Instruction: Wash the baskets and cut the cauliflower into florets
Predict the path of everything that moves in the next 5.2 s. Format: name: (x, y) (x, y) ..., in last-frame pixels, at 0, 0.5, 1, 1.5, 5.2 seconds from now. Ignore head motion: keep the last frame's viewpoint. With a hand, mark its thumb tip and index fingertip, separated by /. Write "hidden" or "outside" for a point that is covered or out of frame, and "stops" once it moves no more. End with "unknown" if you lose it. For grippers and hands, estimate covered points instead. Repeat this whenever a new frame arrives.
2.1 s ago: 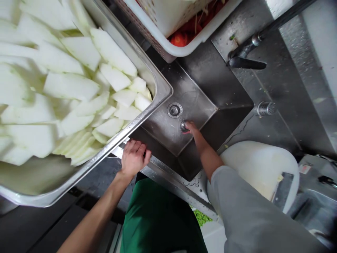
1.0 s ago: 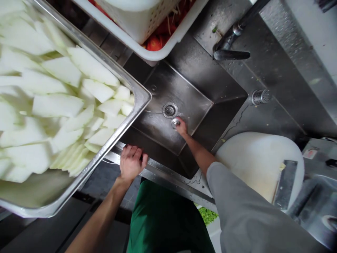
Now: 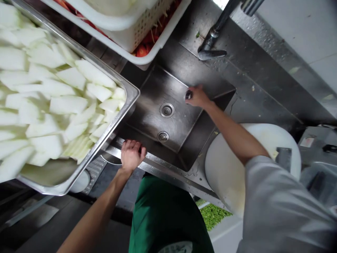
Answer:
cylindrical metal drain plug: (189, 96) (167, 112) (163, 110) (166, 111) hidden
steel tray of winter melon slices: (53, 102) (53, 102) (53, 102) (53, 102) (14, 90)
left hand: (143, 146)/(143, 147) (143, 146)/(143, 148) (143, 146)/(143, 147) (142, 146)/(143, 148) outside
right hand: (187, 101)/(192, 90) (164, 127)/(163, 120) (161, 117)/(162, 107) (163, 116)/(165, 108) (26, 150)/(58, 131)

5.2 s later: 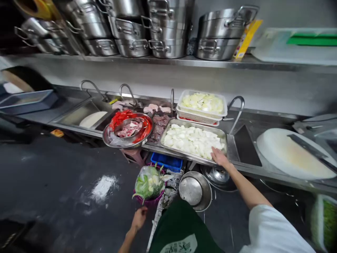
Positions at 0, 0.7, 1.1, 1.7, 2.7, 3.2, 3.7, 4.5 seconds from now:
steel tray of winter melon slices: (193, 141) (193, 141) (191, 147) (191, 148) (192, 149) (191, 149) (162, 197) (32, 215)
left hand: (148, 207)/(150, 208) (163, 135)/(163, 137) (159, 152)/(158, 156) (173, 140)/(174, 140) (180, 136)/(181, 135) (159, 153)/(157, 155) (121, 206)/(119, 213) outside
right hand: (211, 152)/(211, 147) (223, 149)/(225, 151) (221, 147)/(222, 149) (219, 147)/(221, 148) (219, 146)/(220, 148) (220, 147)/(222, 152) (196, 179)/(200, 185) (74, 172)/(81, 175)

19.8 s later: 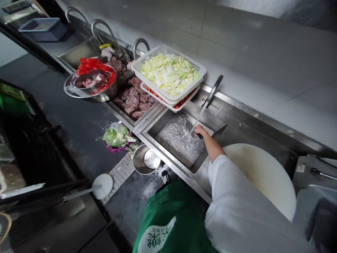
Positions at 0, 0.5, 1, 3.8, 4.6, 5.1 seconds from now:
cleaver with black handle: (213, 132) (204, 130) (254, 177) (265, 209) hidden hidden
right hand: (192, 130)/(194, 131) (206, 139)/(208, 143) (254, 202)/(261, 203) outside outside outside

